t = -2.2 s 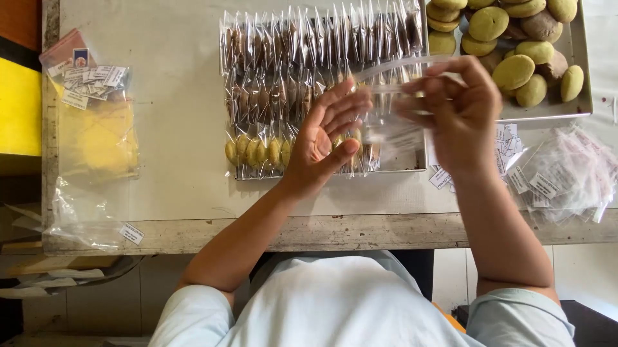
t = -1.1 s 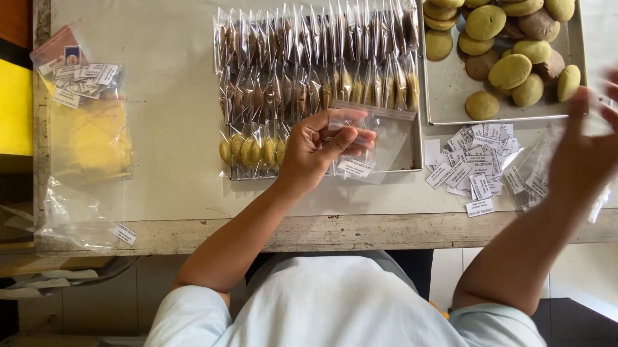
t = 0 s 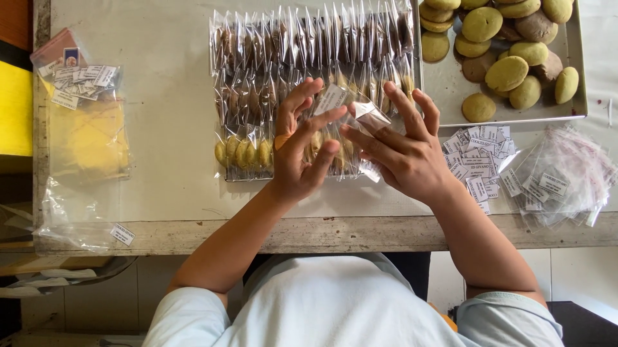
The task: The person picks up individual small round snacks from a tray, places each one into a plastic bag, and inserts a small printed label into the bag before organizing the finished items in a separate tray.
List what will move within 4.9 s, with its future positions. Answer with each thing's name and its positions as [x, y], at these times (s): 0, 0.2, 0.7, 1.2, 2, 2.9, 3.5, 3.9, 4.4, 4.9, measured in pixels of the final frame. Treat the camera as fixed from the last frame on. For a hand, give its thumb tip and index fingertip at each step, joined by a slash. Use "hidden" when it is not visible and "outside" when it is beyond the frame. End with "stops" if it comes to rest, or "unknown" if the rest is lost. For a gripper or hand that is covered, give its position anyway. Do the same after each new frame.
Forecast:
clear plastic bag with label: [355, 120] [357, 123] [354, 120] [351, 125] [354, 123] [350, 131] [355, 137] stops
round brown cookie: [548, 67] [548, 67] [548, 67] [548, 67] [548, 67] [548, 67] [548, 67] [556, 66] [591, 54] [563, 52]
left hand: [331, 143]/[345, 111] [329, 133]/[348, 102] [328, 131]/[335, 97] [326, 130]/[331, 95] [331, 120]/[334, 105] [321, 115]/[325, 113] stops
right hand: [362, 155]/[347, 130] [357, 157]/[340, 126] [358, 146]/[346, 125] [357, 143]/[341, 124] [360, 138]/[353, 131] [363, 154]/[356, 141] [561, 67]/[587, 43] [535, 76]/[578, 49] [590, 47]/[604, 37] [525, 58]/[565, 33]

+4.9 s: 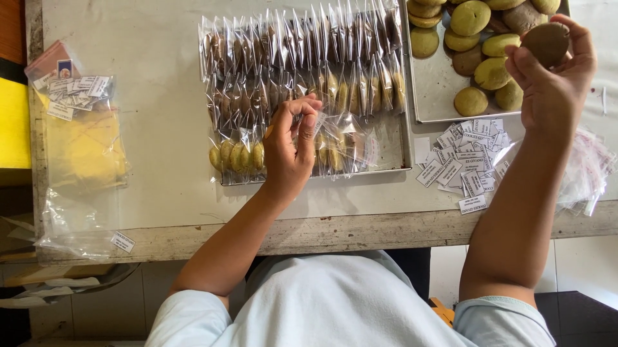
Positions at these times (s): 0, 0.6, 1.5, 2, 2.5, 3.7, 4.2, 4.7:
clear plastic bag with label: [344, 139] [345, 136] [341, 133] [341, 128] [343, 132] [340, 125] [342, 122] [342, 128]
round brown cookie: [545, 44] [541, 39] [388, 126] [382, 132] [370, 140] [357, 126] [364, 121] [358, 124]
left hand: [310, 117]/[314, 117] [310, 116]/[314, 116] [317, 115]/[319, 120] [316, 114]/[318, 118] [319, 113]/[321, 118] [312, 113]/[314, 114] [316, 115]/[320, 115] [323, 120]/[331, 108]
right hand: [514, 51]/[553, 24] [535, 42]/[546, 28] [406, 115]/[395, 135] [398, 118]/[393, 139] [386, 129]/[377, 141] [375, 134]/[360, 133] [375, 129]/[376, 121] [370, 130]/[383, 120]

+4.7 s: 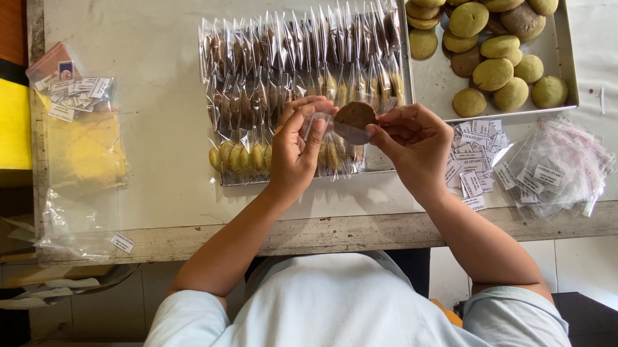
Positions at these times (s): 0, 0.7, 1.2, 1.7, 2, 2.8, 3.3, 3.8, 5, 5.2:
clear plastic bag with label: [340, 127] [343, 129] [343, 134] [344, 132] [352, 143] [363, 137] [352, 129] [352, 124] [372, 149] [374, 150]
round brown cookie: [354, 122] [340, 129] [339, 134] [340, 132] [345, 143] [366, 153] [349, 144] [350, 136] [375, 148] [375, 148]
left hand: [321, 119]/[329, 108] [337, 153]/[336, 98] [341, 154]/[323, 90] [332, 143]/[315, 90] [334, 150]/[337, 101] [340, 138]/[341, 128] [322, 127]/[332, 120] [333, 132]/[337, 116] [351, 150]/[350, 164] [369, 156]/[360, 113]
right hand: [367, 129]/[380, 120] [360, 137]/[361, 122] [365, 136]/[352, 114] [366, 133]/[369, 117] [414, 110]/[428, 77] [378, 124]/[389, 102] [375, 128]/[372, 122] [364, 136]/[370, 117] [396, 118]/[392, 122] [393, 118]/[388, 120]

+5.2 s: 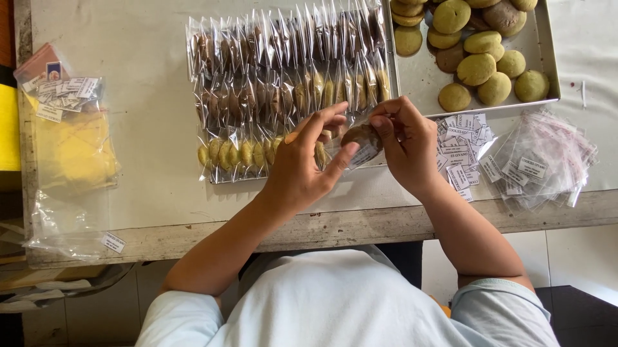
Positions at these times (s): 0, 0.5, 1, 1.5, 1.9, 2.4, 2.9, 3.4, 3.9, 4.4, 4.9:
clear plastic bag with label: [360, 145] [364, 125] [357, 140] [356, 140] [356, 143] [364, 145] hidden hidden hidden [345, 154] [345, 154]
round brown cookie: [361, 143] [361, 122] [355, 139] [354, 139] [354, 142] [364, 145] hidden hidden hidden [345, 154] [345, 154]
clear plastic bag with label: hidden hidden hidden hidden hidden hidden [547, 165] [551, 167] [466, 141] [338, 102] [329, 139]
left hand: [354, 150]/[344, 108] [357, 132]/[333, 81] [341, 144]/[358, 109] [357, 146]/[356, 105] [361, 144]/[355, 103] [366, 152]/[365, 126] [361, 169]/[361, 151] [362, 168]/[351, 153] [373, 183]/[382, 148] [313, 130]/[322, 97] [327, 141]/[322, 117]
right hand: [377, 113]/[373, 115] [369, 120]/[373, 79] [363, 138]/[360, 124] [363, 134]/[360, 119] [354, 132]/[354, 119] [361, 137]/[357, 129] [528, 160]/[565, 158] [530, 158]/[566, 159] [613, 156]/[593, 136] [348, 114]/[353, 103] [348, 119]/[353, 116]

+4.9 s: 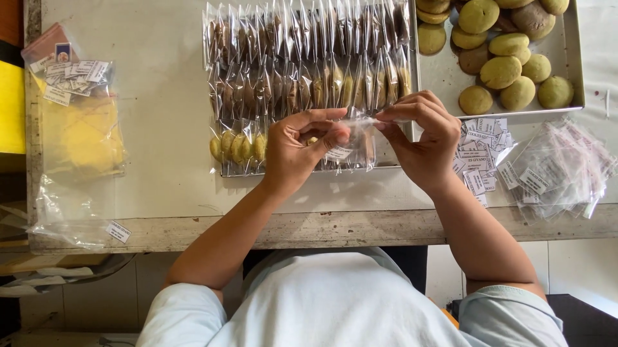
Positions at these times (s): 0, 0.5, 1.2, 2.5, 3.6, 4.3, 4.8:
clear plastic bag with label: [351, 138] [358, 134] [368, 132] [342, 123] [335, 101] [339, 118] [361, 105]
round brown cookie: [533, 20] [533, 20] hidden [514, 24] [371, 122] [357, 116] [376, 106]
left hand: [349, 140]/[344, 114] [343, 136]/[343, 115] [350, 152]/[359, 143] [344, 136]/[343, 128] [345, 136]/[346, 121] [360, 150]/[371, 139] [337, 128]/[340, 109]
right hand: [372, 119]/[378, 115] [390, 143]/[380, 142] [502, 39]/[498, 35] [532, 27]/[522, 13] [376, 133]/[402, 92] [368, 123]/[395, 85] [392, 109]/[423, 80]

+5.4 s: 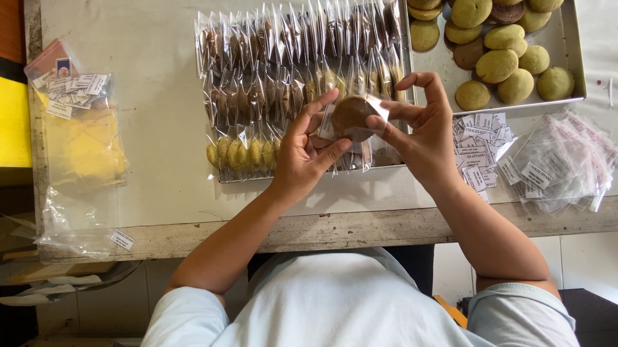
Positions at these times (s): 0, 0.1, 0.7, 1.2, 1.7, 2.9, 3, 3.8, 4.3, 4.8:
clear plastic bag with label: [353, 116] [351, 116] [347, 125] [366, 165] [367, 123] [352, 114] [353, 114] [351, 112] [353, 133] [365, 142]
round brown cookie: [354, 118] [351, 119] [341, 125] [355, 157] [360, 136] [349, 130] [352, 130] [351, 127] [353, 133] [363, 140]
left hand: [347, 142]/[331, 91] [350, 146]/[333, 92] [342, 147]/[336, 91] [341, 167]/[368, 129] [342, 145]/[340, 129] [334, 133]/[332, 115] [337, 134]/[334, 117] [332, 129]/[333, 117] [326, 128]/[330, 131] [360, 167]/[324, 94]
right hand: [364, 122]/[395, 87] [362, 126]/[390, 90] [390, 119]/[428, 81] [369, 159]/[372, 157] [373, 119]/[378, 118] [367, 126]/[374, 113] [368, 121]/[374, 110] [373, 114]/[376, 109] [374, 110]/[380, 117] [380, 107]/[387, 110]

